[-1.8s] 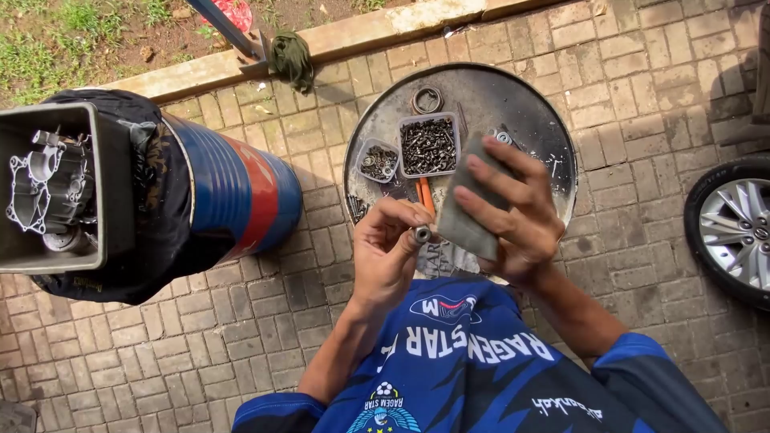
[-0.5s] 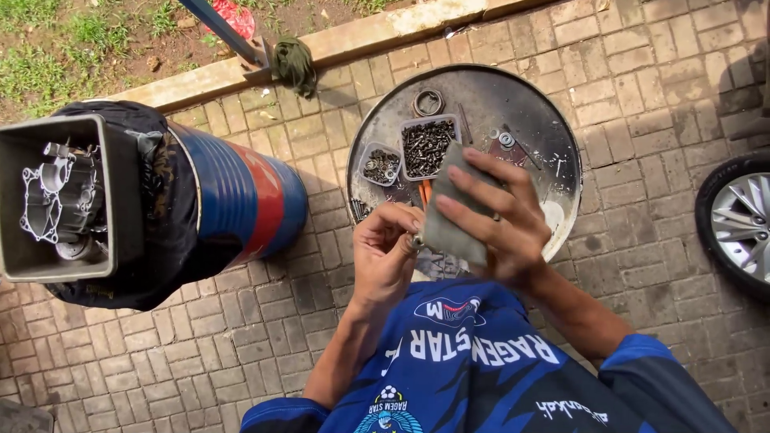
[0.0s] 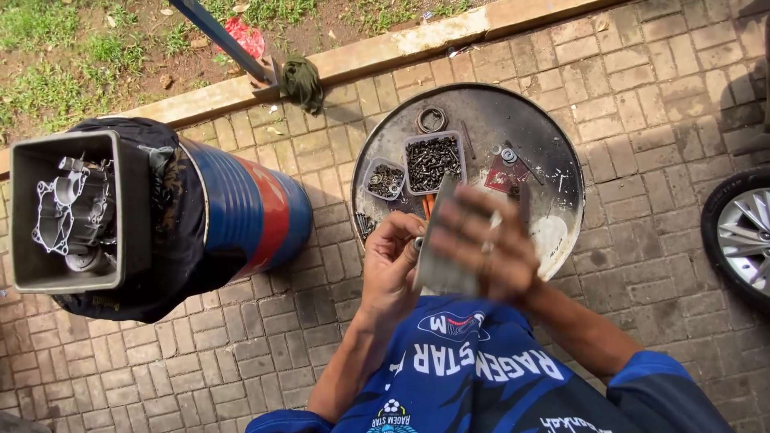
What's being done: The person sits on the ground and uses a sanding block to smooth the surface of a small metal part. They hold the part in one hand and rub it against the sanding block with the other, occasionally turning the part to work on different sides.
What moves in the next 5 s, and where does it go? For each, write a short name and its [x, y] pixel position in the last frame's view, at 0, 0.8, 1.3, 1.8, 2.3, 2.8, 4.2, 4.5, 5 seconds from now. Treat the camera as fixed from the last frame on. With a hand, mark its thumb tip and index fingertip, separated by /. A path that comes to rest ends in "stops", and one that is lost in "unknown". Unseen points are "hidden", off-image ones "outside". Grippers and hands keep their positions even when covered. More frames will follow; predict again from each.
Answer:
gray sandpaper block: [457, 237] [472, 213] [464, 259] [474, 266] [455, 291] [457, 302] [613, 282] [623, 302] [611, 328]
left hand: [421, 236]/[419, 235] [434, 247]/[436, 244] [434, 238]/[436, 233] [440, 248]/[441, 243] [437, 241]/[441, 235] [438, 250]/[442, 243] [535, 252]/[540, 243] [546, 246]/[555, 240] [521, 266]/[525, 255]
right hand: [464, 270]/[433, 237] [486, 266]/[443, 213] [460, 277]/[437, 261] [476, 279]/[445, 270] [451, 291]/[431, 291] [457, 310]/[428, 300] [621, 307]/[583, 299] [624, 335]/[585, 321] [612, 341]/[582, 343]

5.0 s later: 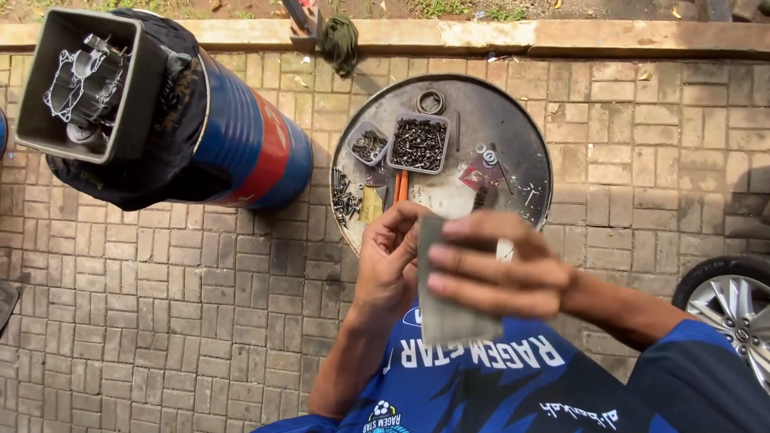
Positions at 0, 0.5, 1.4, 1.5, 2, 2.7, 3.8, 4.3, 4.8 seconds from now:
gray sandpaper block: [460, 278] [465, 218] [498, 197] [502, 201] [510, 225] [530, 238] [532, 228] [517, 225] [522, 228]
small cylindrical metal part: hidden [425, 214] [430, 226] [434, 227] [469, 240] hidden hidden hidden hidden
left hand: [422, 221]/[434, 217] [413, 211]/[424, 211] [424, 232]/[424, 217] [429, 234]/[428, 220] [465, 243]/[464, 233] [479, 256]/[485, 252] [496, 254]/[499, 252] [486, 252]/[488, 253] [487, 256]/[489, 249]
right hand: [456, 287]/[433, 284] [458, 240]/[437, 221] [472, 223]/[516, 193] [467, 230]/[512, 195] [514, 235]/[499, 233] [507, 283]/[504, 261] [521, 297]/[508, 262] [512, 284]/[503, 249] [520, 290]/[507, 251]

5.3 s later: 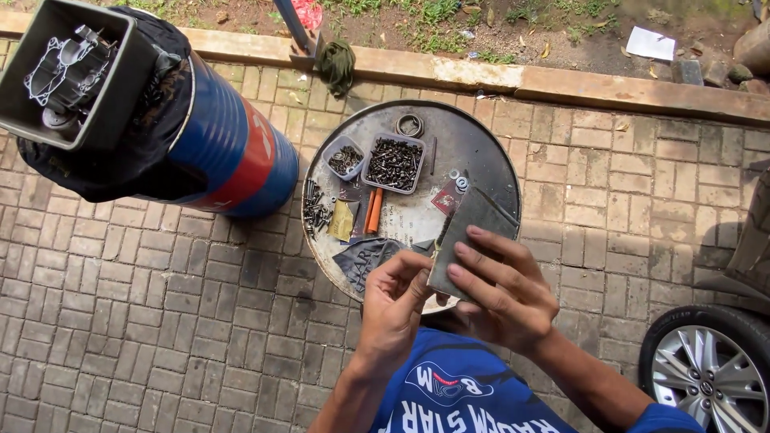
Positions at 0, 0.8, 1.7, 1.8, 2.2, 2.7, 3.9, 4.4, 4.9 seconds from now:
gray sandpaper block: [472, 244] [449, 280] [442, 245] [430, 245] [382, 233] [321, 238] [275, 245] [310, 193] [333, 210]
small cylindrical metal part: hidden hidden [400, 276] [400, 280] [351, 265] [290, 276] [257, 259] [263, 246] [293, 217]
left hand: [432, 274]/[437, 272] [425, 276]/[430, 275] [401, 283]/[398, 273] [401, 287]/[398, 277] [342, 268]/[354, 250] [285, 277]/[303, 271] [246, 255]/[275, 260] [253, 248]/[277, 232] [283, 225]/[298, 206]
right hand: [463, 310]/[452, 271] [439, 349]/[430, 310] [478, 260]/[447, 233] [469, 269]/[442, 236] [379, 285]/[377, 244] [305, 307]/[297, 280] [257, 308]/[244, 287] [305, 243]/[308, 206] [333, 236]/[329, 211]

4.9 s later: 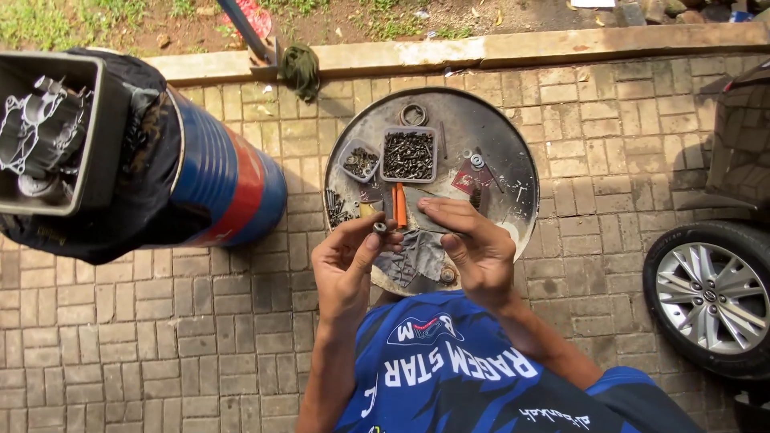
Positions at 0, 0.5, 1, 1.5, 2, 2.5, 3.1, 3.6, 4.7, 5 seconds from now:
gray sandpaper block: [436, 210] [442, 207] [431, 239] [476, 180] [455, 212] [452, 221] [488, 177] [464, 204] [461, 223] [464, 197]
small cylindrical metal part: [380, 227] [382, 230] [393, 223] [403, 226] [410, 228] [412, 232] [416, 228] [414, 232] [416, 240] [418, 243]
left hand: [375, 237]/[380, 215] [378, 230]/[384, 220] [384, 221]/[396, 222] [388, 223]/[403, 219] [401, 220]/[412, 229] [403, 224]/[415, 231] [403, 220]/[416, 224] [401, 226]/[412, 228] [406, 234]/[418, 234] [409, 235]/[419, 237]
right hand: [445, 235]/[427, 213] [446, 242]/[431, 211] [410, 295]/[394, 281] [457, 256]/[439, 223] [432, 271]/[415, 252] [435, 282]/[415, 264] [476, 241]/[460, 205] [442, 264]/[425, 239] [434, 284]/[417, 266] [445, 255]/[426, 230]

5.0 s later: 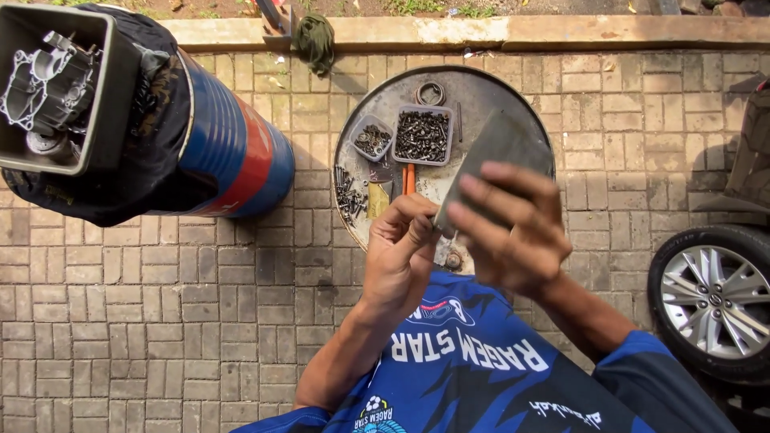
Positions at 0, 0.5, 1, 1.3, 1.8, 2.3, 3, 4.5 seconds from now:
gray sandpaper block: [488, 178] [510, 150] [484, 196] [489, 193] [480, 204] [477, 208] [529, 146] [501, 181]
right hand: [463, 238]/[444, 211] [480, 208]/[467, 174] [449, 255]/[434, 233] [456, 258]/[439, 236] [451, 261]/[437, 242] [453, 266]/[433, 247] [495, 212]/[481, 175] [488, 233]/[474, 200]

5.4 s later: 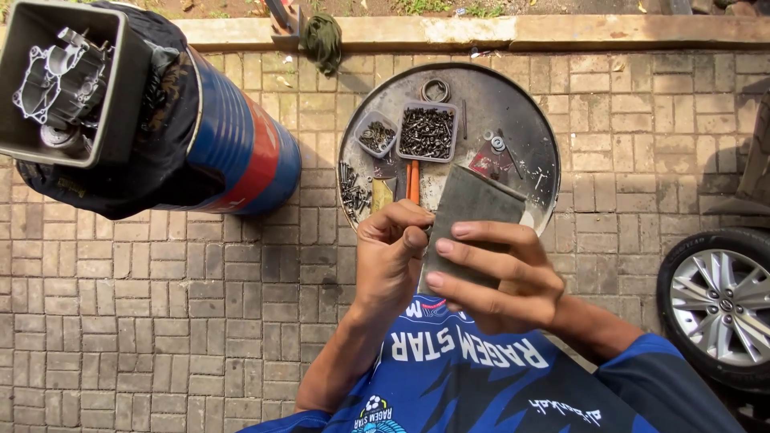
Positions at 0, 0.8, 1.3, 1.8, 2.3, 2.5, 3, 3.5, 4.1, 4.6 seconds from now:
gray sandpaper block: [470, 233] [476, 210] [479, 190] [482, 175] [474, 195] [484, 174] [510, 117] [490, 160] [466, 162] [464, 179]
small cylindrical metal part: [427, 232] [426, 222] [425, 214] [427, 207] [428, 205] [428, 205] [427, 206] [426, 193] [426, 196] [444, 207]
left hand: [418, 233]/[427, 222] [411, 212]/[426, 211] [409, 205]/[426, 208] [413, 197]/[428, 199] [411, 196]/[427, 198] [412, 195]/[426, 195] [408, 194]/[424, 196] [411, 187]/[424, 182] [419, 191]/[426, 192] [438, 205]/[437, 196]
right hand: [448, 298]/[427, 283] [452, 269]/[431, 249] [456, 248]/[438, 225] [458, 233]/[439, 212] [454, 250]/[432, 230] [461, 228]/[440, 207] [490, 159]/[481, 133] [485, 212]/[470, 189] [448, 218]/[436, 197] [488, 215]/[463, 191]

